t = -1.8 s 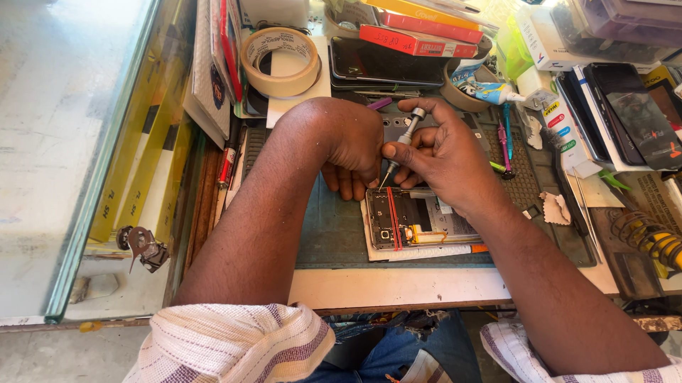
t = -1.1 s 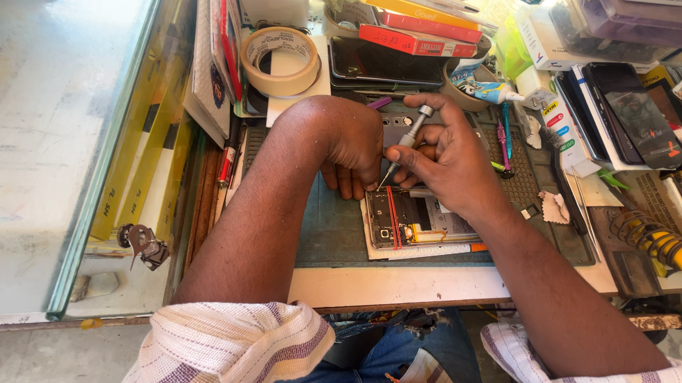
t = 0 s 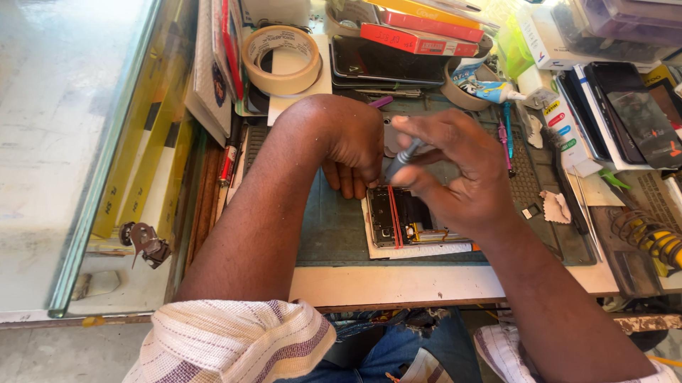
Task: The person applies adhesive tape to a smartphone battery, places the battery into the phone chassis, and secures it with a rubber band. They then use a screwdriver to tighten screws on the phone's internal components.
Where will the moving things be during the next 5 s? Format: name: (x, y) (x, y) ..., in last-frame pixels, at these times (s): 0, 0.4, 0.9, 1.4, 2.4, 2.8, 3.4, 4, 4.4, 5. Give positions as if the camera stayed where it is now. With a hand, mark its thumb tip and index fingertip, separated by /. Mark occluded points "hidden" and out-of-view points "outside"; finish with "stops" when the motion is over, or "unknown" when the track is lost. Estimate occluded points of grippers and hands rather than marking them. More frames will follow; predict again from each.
silver precision screwdriver: (403, 159) (411, 156) (417, 156) (414, 156) (528, 122) (606, 164) (585, 170) (524, 144) (425, 138) (420, 140)
right hand: (399, 176)/(403, 123) (402, 171)/(406, 116) (401, 172)/(410, 108) (402, 173)/(407, 111) (500, 129)/(555, 78) (590, 160)/(652, 122) (570, 167)/(611, 125) (504, 139)/(534, 82) (407, 133)/(411, 93) (403, 139)/(407, 97)

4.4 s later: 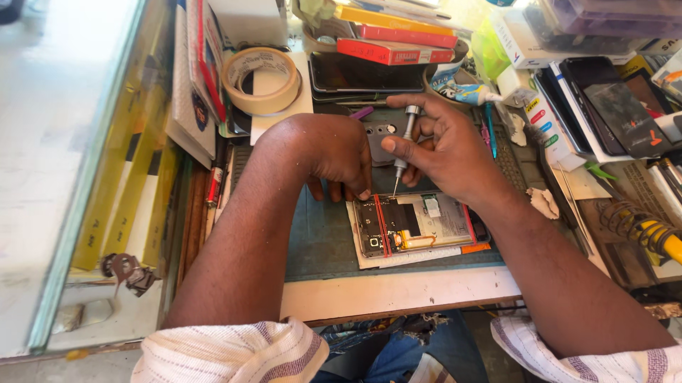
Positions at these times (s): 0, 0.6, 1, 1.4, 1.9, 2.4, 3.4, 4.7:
silver precision screwdriver: (405, 146) (401, 148) (404, 150) (408, 149) (412, 149) (414, 152) (416, 161) (403, 170)
left hand: (362, 198)/(364, 195) (364, 201)/(360, 194) (361, 199)/(360, 193) (365, 201)/(361, 194) (382, 205)/(353, 197) (378, 201)/(356, 195) (365, 208)/(357, 196) (367, 210)/(359, 197)
right hand: (386, 143)/(388, 103) (383, 149)/(385, 107) (388, 148)/(392, 103) (391, 158)/(399, 101) (396, 162)/(407, 101) (397, 166)/(408, 105) (394, 181)/(394, 120) (394, 193)/(389, 134)

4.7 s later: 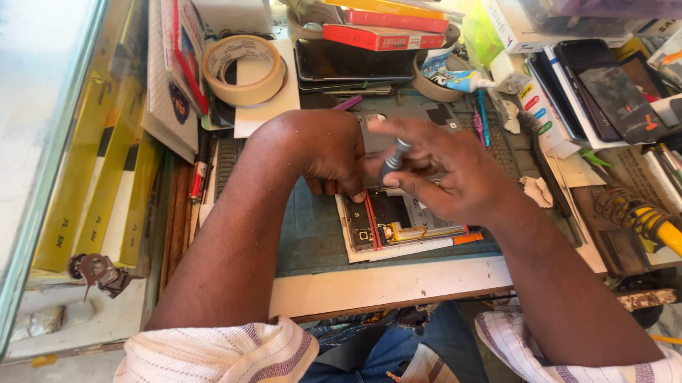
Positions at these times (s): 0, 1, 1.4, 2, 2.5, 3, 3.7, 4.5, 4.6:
silver precision screwdriver: (393, 161) (553, 170) (562, 165) (420, 148) (449, 131) (462, 124) (475, 126) (444, 157) (425, 171)
left hand: (359, 202)/(350, 189) (379, 190)/(346, 183) (378, 187)/(348, 180) (369, 194)/(374, 179) (391, 181)/(411, 171) (400, 177)/(410, 171) (398, 157)/(404, 158) (375, 181)/(368, 164) (369, 194)/(355, 172)
right hand: (385, 185)/(378, 124) (538, 169)/(580, 120) (550, 160)/(600, 112) (408, 157)/(422, 84) (432, 138)/(463, 71) (449, 130)/(488, 65) (456, 136)/(519, 66) (428, 170)/(464, 99) (412, 188)/(435, 117)

